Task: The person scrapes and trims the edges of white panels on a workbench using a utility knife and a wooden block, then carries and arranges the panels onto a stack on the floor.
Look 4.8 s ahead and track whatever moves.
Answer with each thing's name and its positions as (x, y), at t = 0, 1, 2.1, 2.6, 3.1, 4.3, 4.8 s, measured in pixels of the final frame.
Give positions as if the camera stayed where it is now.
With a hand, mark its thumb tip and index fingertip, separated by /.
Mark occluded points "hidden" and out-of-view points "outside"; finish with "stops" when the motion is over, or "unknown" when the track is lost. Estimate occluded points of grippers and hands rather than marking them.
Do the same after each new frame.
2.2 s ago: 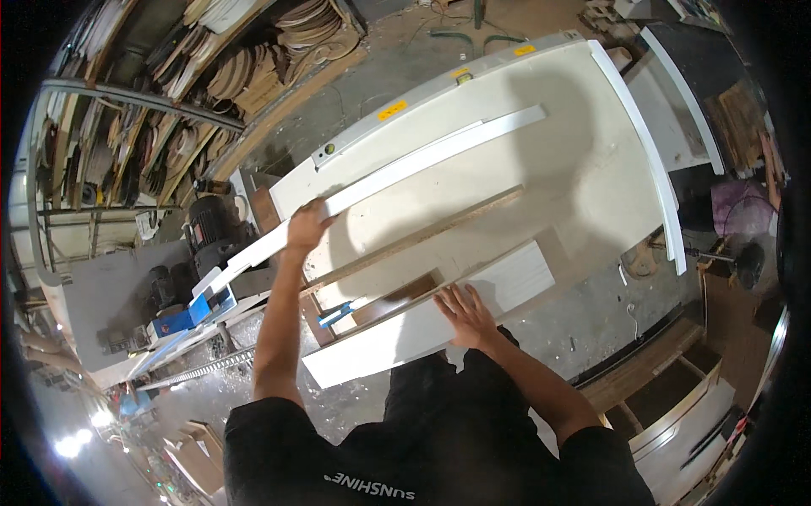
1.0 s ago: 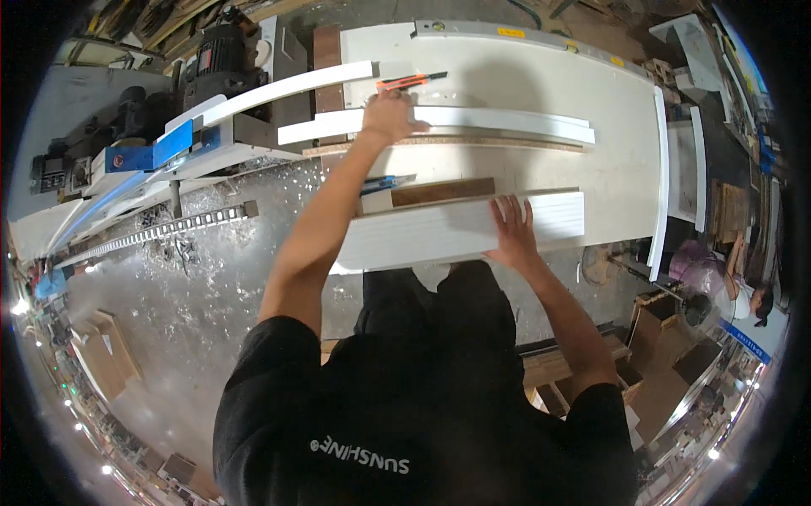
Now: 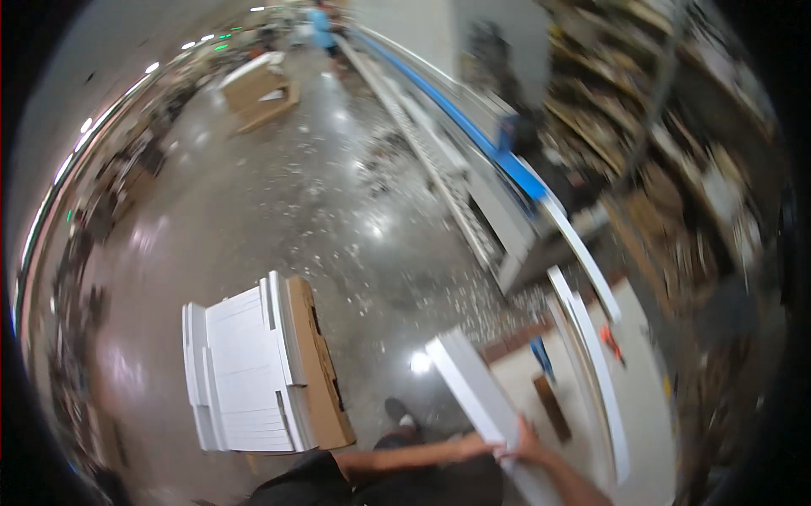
bundle of long white panels: (504, 433) (273, 321) (227, 248) (207, 254) (202, 283) (221, 306) (290, 281)
left hand: (499, 451)/(504, 442) (262, 322)/(272, 313) (209, 276)/(218, 273) (195, 267)/(203, 267) (191, 293)/(200, 296) (209, 305)/(222, 314) (287, 273)/(299, 292)
right hand: (493, 457)/(518, 411) (293, 325)/(295, 305) (254, 177)/(255, 185) (214, 185)/(221, 196) (191, 218)/(198, 228) (181, 259)/(188, 277) (214, 261)/(228, 284)

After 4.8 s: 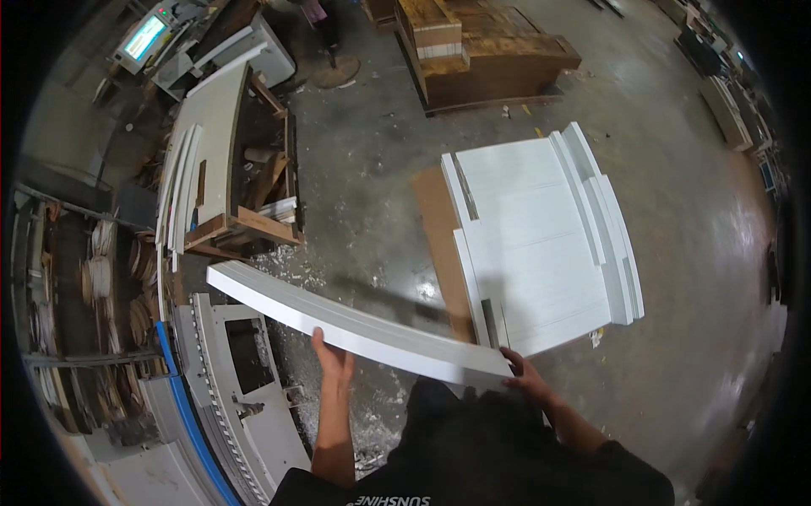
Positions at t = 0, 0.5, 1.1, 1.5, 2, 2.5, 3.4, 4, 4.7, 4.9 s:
bundle of long white panels: (355, 331) (374, 229) (398, 128) (451, 113) (529, 129) (538, 145) (571, 190) (571, 188) (567, 177) (569, 175)
left hand: (318, 327)/(331, 311) (321, 204)/(341, 198) (370, 105)/(385, 109) (436, 64)/(449, 81) (523, 88)/(525, 106) (538, 119)/(536, 134) (569, 167)/(564, 177) (572, 174)/(566, 182) (536, 130)/(548, 124) (544, 130)/(556, 129)
right hand: (504, 383)/(503, 350) (493, 332)/(502, 304) (471, 237)/(481, 236) (471, 221)/(479, 223) (545, 219)/(535, 235) (556, 228)/(544, 245) (598, 242)/(586, 252) (601, 239)/(587, 246) (605, 237)/(597, 243) (605, 238)/(596, 246)

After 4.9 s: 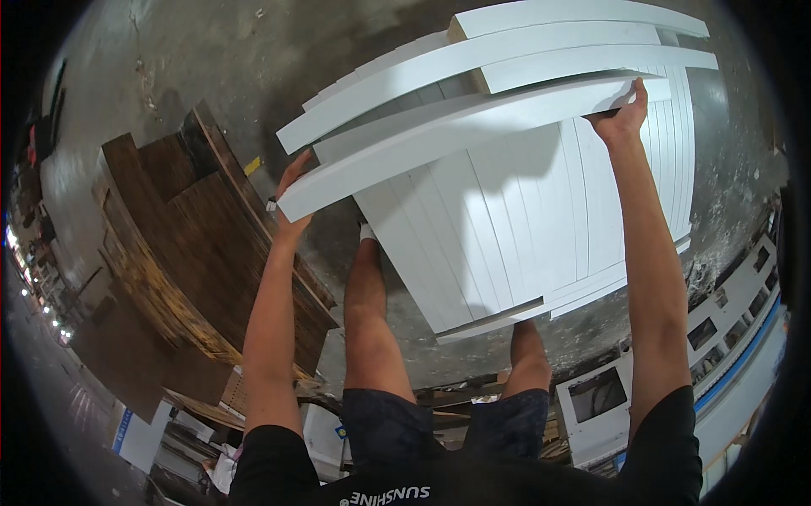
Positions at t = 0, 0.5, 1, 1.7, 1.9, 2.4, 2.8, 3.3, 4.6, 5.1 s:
bundle of long white panels: (463, 129) (460, 133) (470, 117) (502, 109) (506, 109) (504, 108) (490, 111) (472, 121) (481, 114) (478, 111)
left hand: (323, 181)/(308, 151) (322, 180)/(316, 143) (315, 176)/(316, 156) (319, 171)/(320, 155) (319, 171)/(320, 155) (320, 173)/(321, 157) (316, 177)/(317, 160) (308, 185)/(308, 167) (303, 185)/(299, 170) (308, 190)/(296, 169)
right hand: (638, 79)/(613, 76) (639, 80)/(613, 76) (636, 79)/(600, 72) (633, 91)/(592, 100) (644, 103)/(598, 101) (617, 99)/(629, 86) (613, 84)/(617, 75) (622, 74)/(614, 73) (620, 80)/(617, 75) (636, 84)/(632, 78)

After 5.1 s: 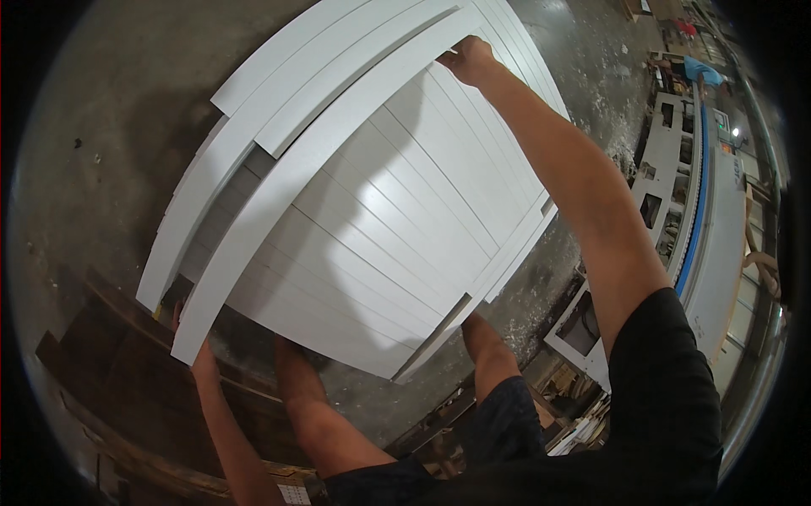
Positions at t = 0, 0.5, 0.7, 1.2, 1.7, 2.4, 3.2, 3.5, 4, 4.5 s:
bundle of long white panels: (299, 164) (308, 149) (314, 139) (313, 142) (307, 161) (308, 150) (318, 133) (325, 124) (352, 112) (343, 131)
left hand: (201, 318)/(183, 302) (168, 333)/(182, 305) (157, 331)/(180, 306) (193, 320)/(184, 304) (208, 314)/(197, 304) (244, 276)/(207, 247) (249, 242)/(219, 219) (255, 216)/(226, 193) (254, 234)/(219, 215) (309, 286)/(276, 272)
right hand: (454, 39)/(449, 34) (465, 8)/(449, 13) (462, 9)/(442, 16) (467, 1)/(439, 16) (489, 24)/(445, 28) (455, 46)/(392, 38) (385, 236)/(365, 234) (442, 281)/(423, 278) (477, 301)/(461, 297) (466, 312)/(450, 305)

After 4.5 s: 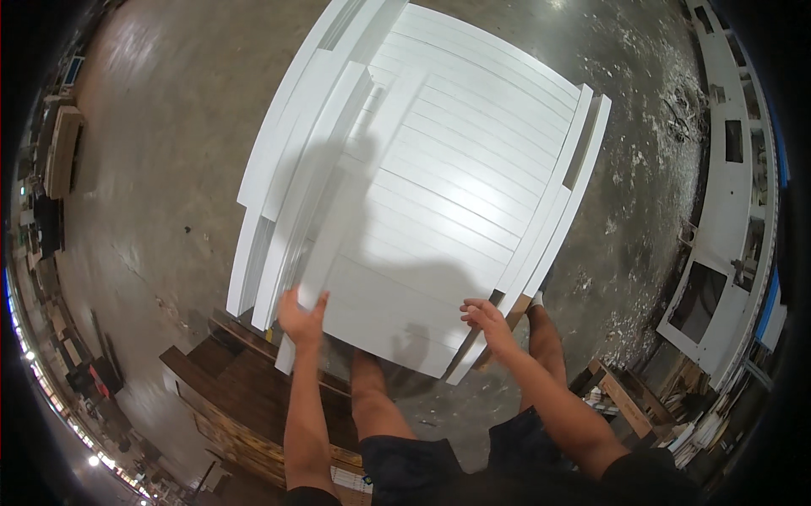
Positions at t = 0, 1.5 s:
narrow white panel: (345, 205) (298, 194)
left hand: (324, 294)/(300, 286) (292, 252)/(268, 247)

